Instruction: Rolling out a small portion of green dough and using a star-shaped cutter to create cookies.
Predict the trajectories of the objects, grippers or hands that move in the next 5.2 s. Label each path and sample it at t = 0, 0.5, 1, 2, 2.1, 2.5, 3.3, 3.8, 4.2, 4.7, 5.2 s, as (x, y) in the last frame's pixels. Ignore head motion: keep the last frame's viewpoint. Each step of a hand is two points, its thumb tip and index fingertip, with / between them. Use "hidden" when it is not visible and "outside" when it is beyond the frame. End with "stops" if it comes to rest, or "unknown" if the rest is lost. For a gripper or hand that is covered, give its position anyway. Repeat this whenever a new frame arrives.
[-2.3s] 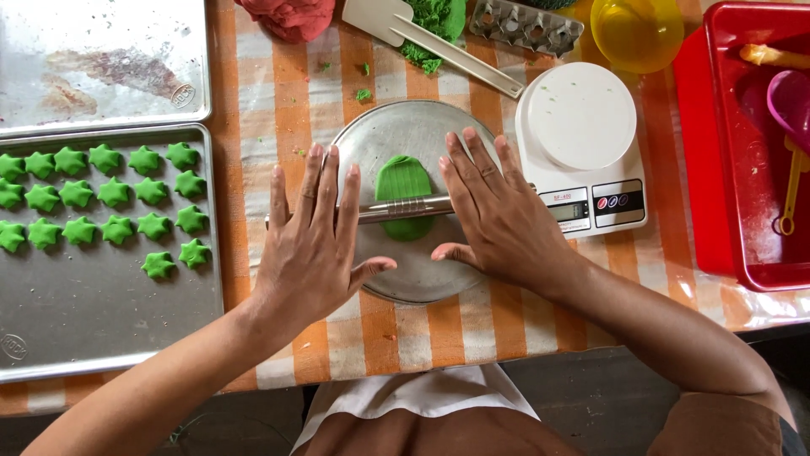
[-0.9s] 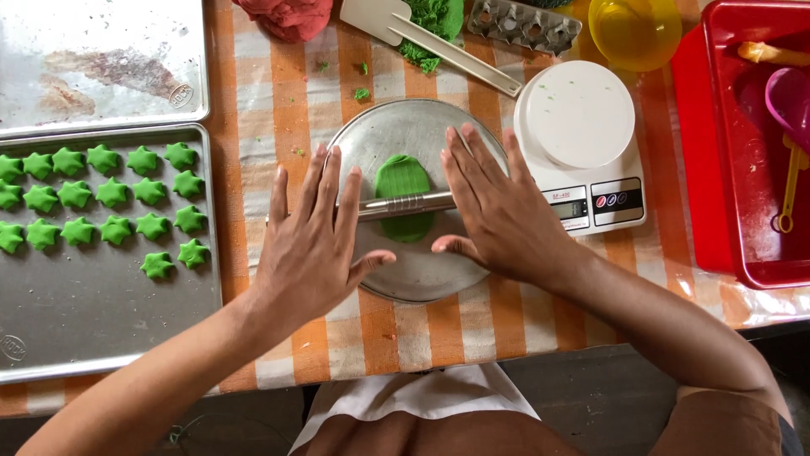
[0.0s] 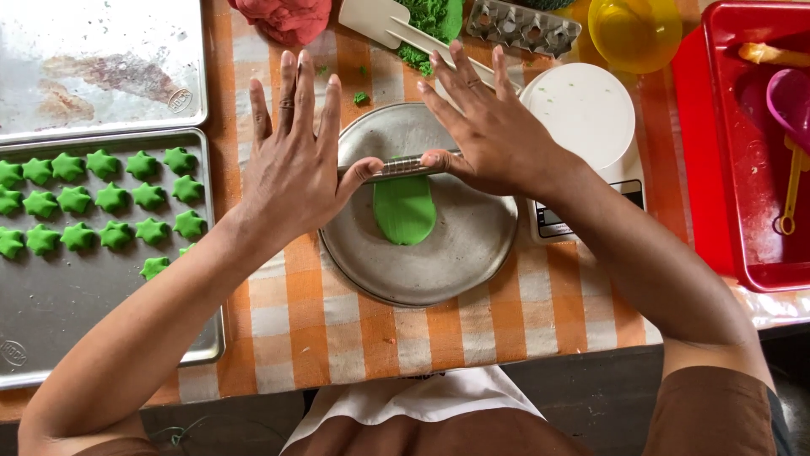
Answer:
steel rolling pin: (399, 166) (398, 179) (400, 195) (405, 226) (405, 228) (406, 237) (405, 224) (402, 205) (401, 190) (401, 173) (400, 182)
left hand: (383, 163)/(336, 78) (388, 190)/(341, 102) (393, 235)/(351, 142) (400, 301)/(362, 204) (401, 305)/(364, 209) (402, 324)/(364, 228) (397, 291)/(364, 199) (395, 247)/(352, 157) (388, 213)/(350, 122) (388, 180)/(339, 83) (387, 198)/(340, 96)
right hand: (419, 163)/(418, 82) (418, 190)/(425, 106) (427, 228)/(431, 136) (435, 296)/(446, 201) (435, 299)/(446, 203) (439, 311)/(448, 221) (435, 287)/(447, 192) (426, 244)/(441, 149) (424, 214)/(434, 119) (419, 179)/(426, 83) (422, 205)/(428, 104)

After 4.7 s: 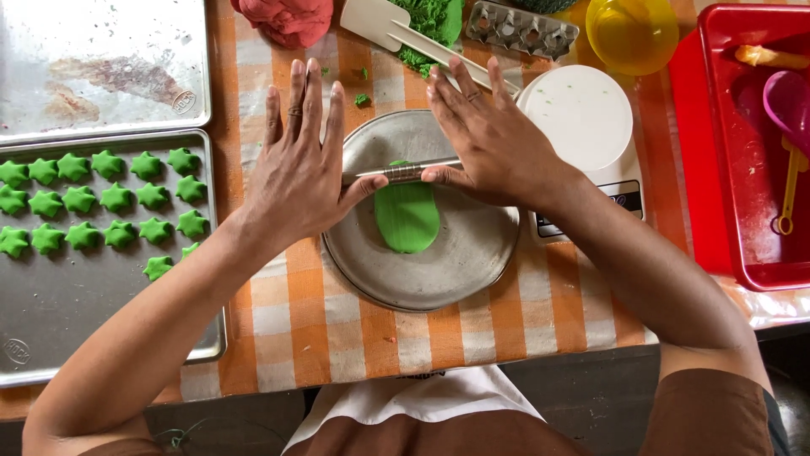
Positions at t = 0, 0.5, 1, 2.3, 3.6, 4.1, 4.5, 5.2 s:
steel rolling pin: (401, 174) (401, 183) (403, 204) (409, 238) (403, 177) (402, 156) (399, 143) (402, 167)
flat oval of green dough: (406, 206) (406, 207) (404, 207) (406, 206) (404, 189) stops
round metal plate: (419, 209) (419, 209) (419, 209) (419, 209) (415, 193) stops
left hand: (388, 180)/(341, 85) (388, 198)/(342, 98) (395, 254)/(355, 157) (401, 330)/(367, 236) (390, 209)/(351, 124) (386, 163)/(352, 74) (383, 135)/(344, 42) (388, 185)/(348, 92)
right hand: (420, 179)/(426, 86) (422, 205)/(428, 106) (427, 256)/(438, 151) (436, 319)/(450, 230) (426, 211)/(438, 122) (418, 169)/(422, 82) (419, 138)/(413, 59) (423, 193)/(430, 102)

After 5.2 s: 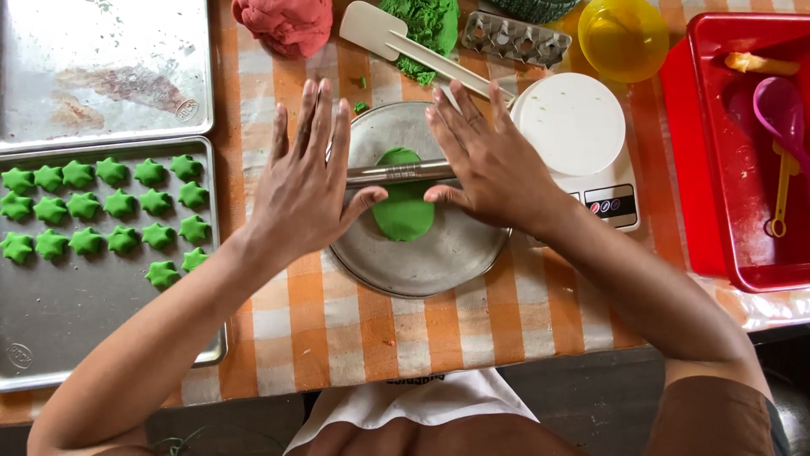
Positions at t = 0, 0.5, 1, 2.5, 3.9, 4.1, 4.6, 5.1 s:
steel rolling pin: (401, 174) (402, 193) (404, 210) (404, 195) (406, 212) (406, 205) (404, 189) (404, 185)
flat oval of green dough: (402, 194) (402, 192) (401, 194) (400, 177) (411, 224) stops
round metal plate: (415, 198) (415, 198) (415, 198) (413, 182) (422, 228) stops
left hand: (387, 192)/(348, 101) (395, 248)/(350, 152) (399, 285)/(356, 188) (394, 261)/(356, 174) (402, 239)/(356, 156) (399, 224)/(358, 142) (396, 194)/(353, 111) (393, 183)/(349, 96)
right hand: (421, 199)/(428, 110) (426, 252)/(439, 149) (429, 284)/(445, 185) (422, 266)/(445, 169) (427, 243)/(436, 162) (426, 228)/(433, 149) (424, 200)/(419, 119) (422, 188)/(420, 110)

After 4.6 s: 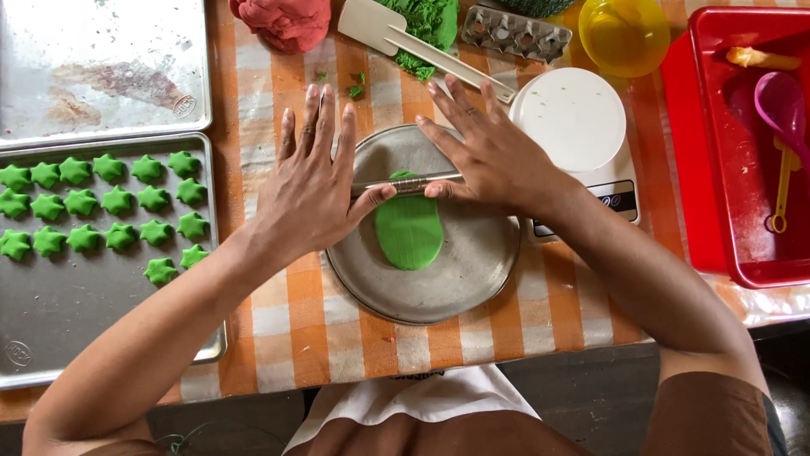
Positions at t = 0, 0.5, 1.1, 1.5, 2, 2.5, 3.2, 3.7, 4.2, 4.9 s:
steel rolling pin: (402, 185) (403, 182) (407, 211) (410, 228) (413, 251) (412, 252) (410, 225) (407, 205) (406, 184) (406, 192)
left hand: (395, 190)/(351, 106) (392, 179)/(347, 91) (401, 252)/(363, 158) (402, 297)/(369, 199) (407, 345)/(374, 245) (410, 348)/(371, 246) (402, 282)/(366, 189) (397, 236)/(359, 151) (396, 188)/(356, 97) (394, 209)/(363, 120)
right hand: (424, 196)/(418, 115) (421, 185)/(419, 106) (426, 249)/(430, 154) (428, 292)/(444, 189) (432, 328)/(449, 240) (434, 334)/(450, 244) (428, 275)/(446, 177) (425, 234)/(437, 144) (422, 191)/(428, 99) (424, 210)/(431, 117)

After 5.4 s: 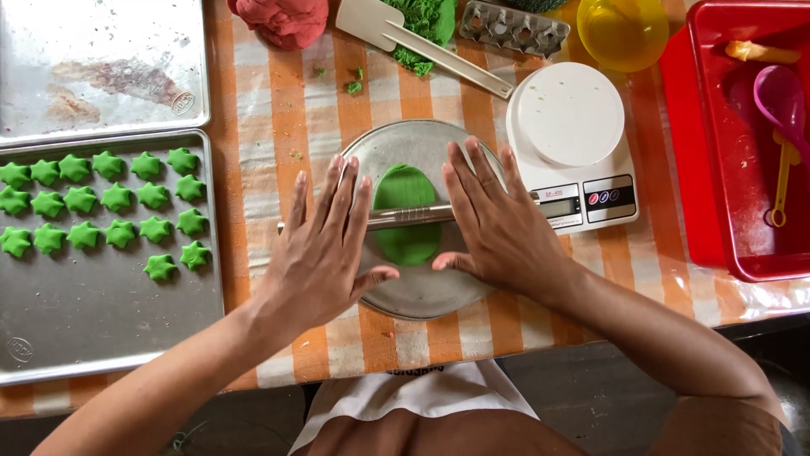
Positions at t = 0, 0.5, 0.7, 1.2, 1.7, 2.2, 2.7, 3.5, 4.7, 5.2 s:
steel rolling pin: (409, 217) (412, 239) (413, 248) (413, 256) (409, 222) (407, 199) (404, 173) (403, 153) (406, 204) (409, 233)
flat oval of green dough: (408, 215) (407, 215) (408, 214) (408, 214) (404, 197) stops
round metal plate: (420, 219) (420, 219) (420, 219) (420, 219) (416, 201) stops
left hand: (399, 274)/(368, 179) (406, 327)/(374, 228) (406, 348)/(376, 248) (406, 359)/(377, 261) (401, 308)/(373, 212) (398, 252)/(365, 162) (393, 188)/(355, 106) (390, 142)/(350, 52) (398, 269)/(357, 171) (411, 336)/(362, 229)
right hand: (430, 271)/(445, 165) (434, 317)/(453, 220) (437, 341)/(454, 243) (439, 361)/(455, 258) (430, 309)/(450, 207) (423, 247)/(443, 153) (419, 189)/(429, 101) (415, 139)/(422, 53) (428, 269)/(449, 164) (431, 328)/(457, 223)

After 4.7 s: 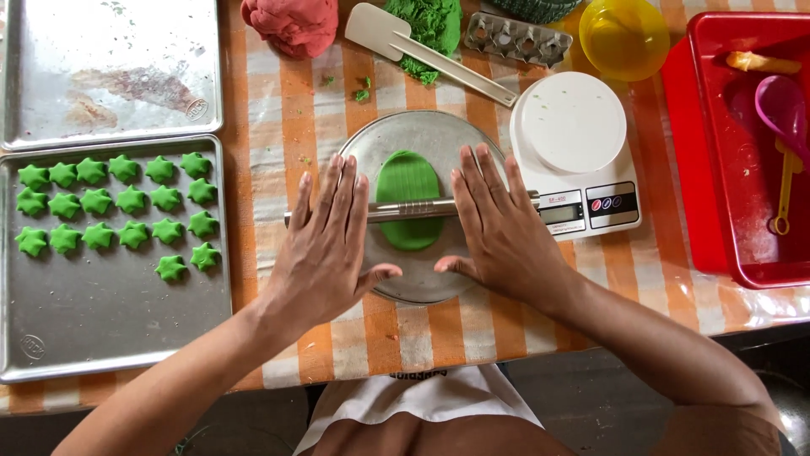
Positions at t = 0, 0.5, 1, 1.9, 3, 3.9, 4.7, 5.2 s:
steel rolling pin: (411, 209) (414, 237) (413, 225) (408, 193) (409, 205) (412, 229) (407, 194) (406, 175)
left hand: (402, 272)/(363, 176) (414, 338)/(368, 233) (418, 301)/(368, 208) (412, 212)/(376, 114) (411, 255)/(379, 175) (416, 311)/(384, 217) (412, 214)/(377, 124) (409, 166)/(362, 80)
right hand: (432, 273)/(454, 170) (435, 331)/(461, 228) (433, 302)/(455, 201) (414, 211)/(416, 126) (423, 254)/(442, 161) (430, 303)/(446, 208) (415, 214)/(427, 131) (408, 172)/(411, 86)

